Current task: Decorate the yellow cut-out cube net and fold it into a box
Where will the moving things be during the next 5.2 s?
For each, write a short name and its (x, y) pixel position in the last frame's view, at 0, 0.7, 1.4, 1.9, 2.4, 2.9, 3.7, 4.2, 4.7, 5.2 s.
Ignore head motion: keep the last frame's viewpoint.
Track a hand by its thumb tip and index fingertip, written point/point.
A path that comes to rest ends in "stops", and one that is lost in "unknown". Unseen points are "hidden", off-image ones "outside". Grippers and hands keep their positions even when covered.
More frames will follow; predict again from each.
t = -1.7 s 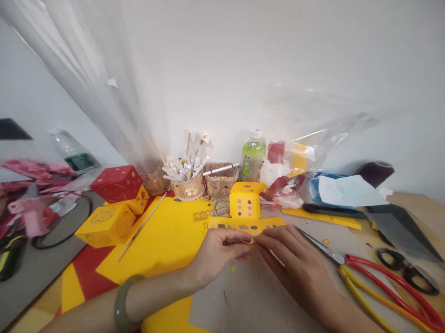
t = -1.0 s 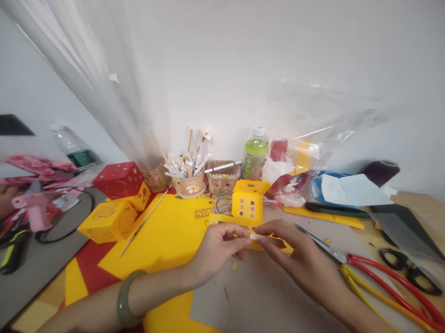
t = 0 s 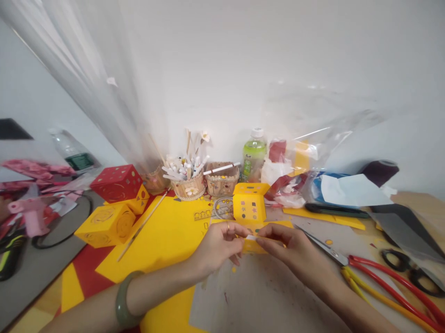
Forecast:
yellow cut-out cube net: (250, 218) (255, 228) (255, 227) (254, 226) (254, 224) (255, 223) (251, 226) (251, 227) (256, 231) (259, 232)
white tape backing strip: (251, 238) (253, 224) (254, 227) (255, 230) (260, 242) (252, 236) hidden hidden hidden hidden
left hand: (249, 244)/(249, 238) (242, 228)/(237, 229) (243, 231)/(237, 233) (245, 232)/(238, 233) (264, 246)/(256, 246) (254, 238)/(253, 242) unknown
right hand: (257, 236)/(259, 248) (271, 227)/(270, 234) (270, 229)/(269, 237) (265, 233)/(271, 243) (262, 239)/(272, 251) (261, 245)/(264, 252) (264, 243)/(269, 249) (263, 243)/(270, 250) (283, 193)/(277, 191) (271, 214)/(273, 211)

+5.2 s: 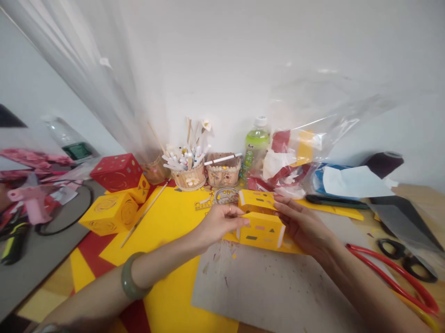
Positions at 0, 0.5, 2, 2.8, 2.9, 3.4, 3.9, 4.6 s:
yellow cut-out cube net: (260, 220) (257, 221) (257, 220) (257, 220) (257, 220) (256, 219) (256, 217) (260, 206)
left hand: (250, 221)/(248, 224) (251, 224)/(253, 223) (249, 224)/(249, 220) (250, 224)/(249, 221) (251, 224)/(249, 221) (252, 225)/(251, 221) (248, 223)/(248, 221) (256, 223)/(256, 217)
right hand: (273, 203)/(275, 200) (272, 210)/(279, 212) (270, 212)/(276, 216) (269, 210)/(275, 216) (269, 210)/(275, 217) (271, 209)/(276, 217) (270, 213)/(277, 219) (268, 220)/(262, 208)

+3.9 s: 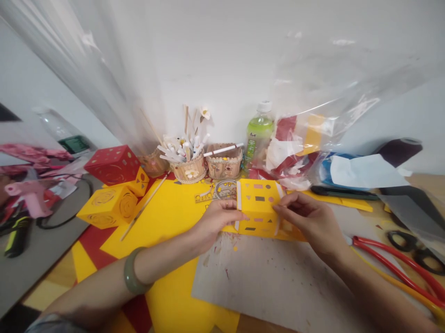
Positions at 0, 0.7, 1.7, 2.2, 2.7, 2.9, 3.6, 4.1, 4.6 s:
yellow cut-out cube net: (259, 209) (263, 198) (274, 226) (275, 228) (276, 229) (277, 207) (262, 197) (257, 181) (275, 199)
left hand: (250, 216)/(250, 214) (258, 216)/(258, 209) (265, 230)/(259, 235) unknown
right hand: (273, 205)/(281, 211) (271, 212)/(265, 200) (281, 231)/(283, 244) unknown

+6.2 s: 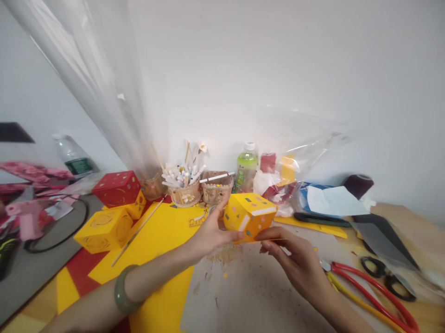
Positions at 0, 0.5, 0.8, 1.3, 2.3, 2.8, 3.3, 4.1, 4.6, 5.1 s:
yellow cut-out cube net: (250, 216) (252, 224) (254, 228) (254, 226) (253, 236) (245, 245) (242, 254) (249, 255) (245, 252) (241, 258)
left hand: (249, 234)/(233, 195) (248, 240)/(239, 204) (248, 249)/(240, 205) (246, 256)/(239, 197) (252, 255)/(240, 207) (234, 248)/(246, 218) (226, 222)/(233, 222) (239, 253)/(239, 221) (233, 276)/(240, 252) (238, 284)/(238, 257)
right hand: (264, 240)/(260, 241) (274, 231)/(278, 235) (274, 235)/(277, 235) (271, 237)/(271, 212) unknown

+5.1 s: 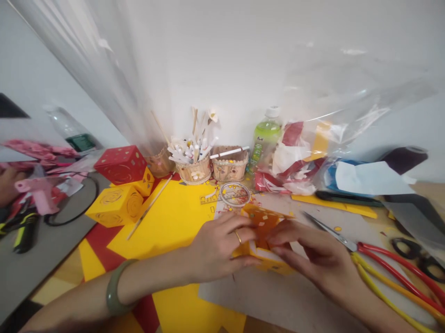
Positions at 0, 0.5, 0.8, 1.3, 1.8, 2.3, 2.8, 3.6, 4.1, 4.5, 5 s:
white tape backing strip: hidden hidden hidden (278, 254) (280, 254) (280, 242) (278, 246) (277, 248) (279, 250) (279, 247) (279, 246)
left hand: (262, 266)/(260, 238) (267, 269)/(269, 245) (284, 275)/(282, 268) (269, 267)/(266, 256) (285, 269)/(272, 267) (285, 276)/(281, 271) (286, 278)/(281, 277) (292, 276)/(284, 279) (289, 274)/(286, 278) stops
right hand: (275, 245)/(272, 247) (285, 255)/(281, 252) (285, 258)/(276, 255) (278, 273)/(271, 248) (278, 271)/(281, 256) (294, 264)/(286, 265) (295, 272)/(286, 275) (295, 276)/(286, 274) (298, 274)/(288, 277) (293, 278)/(293, 293) (293, 275)/(295, 294)

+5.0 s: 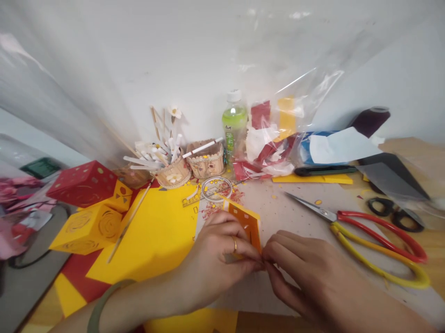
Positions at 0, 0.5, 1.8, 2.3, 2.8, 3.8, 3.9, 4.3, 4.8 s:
yellow cut-out cube net: (244, 231) (246, 232) (241, 229) (243, 226) (236, 221) (224, 219) (225, 219) (221, 211) (219, 213)
white tape backing strip: (260, 233) (270, 246) (300, 191) stops
left hand: (268, 262)/(265, 265) (267, 264)/(265, 266) (247, 250)/(245, 253) (241, 247)/(243, 251) (226, 235)/(238, 215) (224, 241)/(228, 227) (227, 245)/(225, 227) (226, 239)/(225, 236) (225, 235)/(221, 236)
right hand: (270, 263)/(274, 281) (281, 247)/(276, 256) (261, 247)/(252, 239) (261, 244)/(254, 238) (264, 249)/(255, 246) (244, 235)/(226, 232) (245, 234)/(229, 233) (252, 231)/(230, 225) (233, 240)/(223, 238)

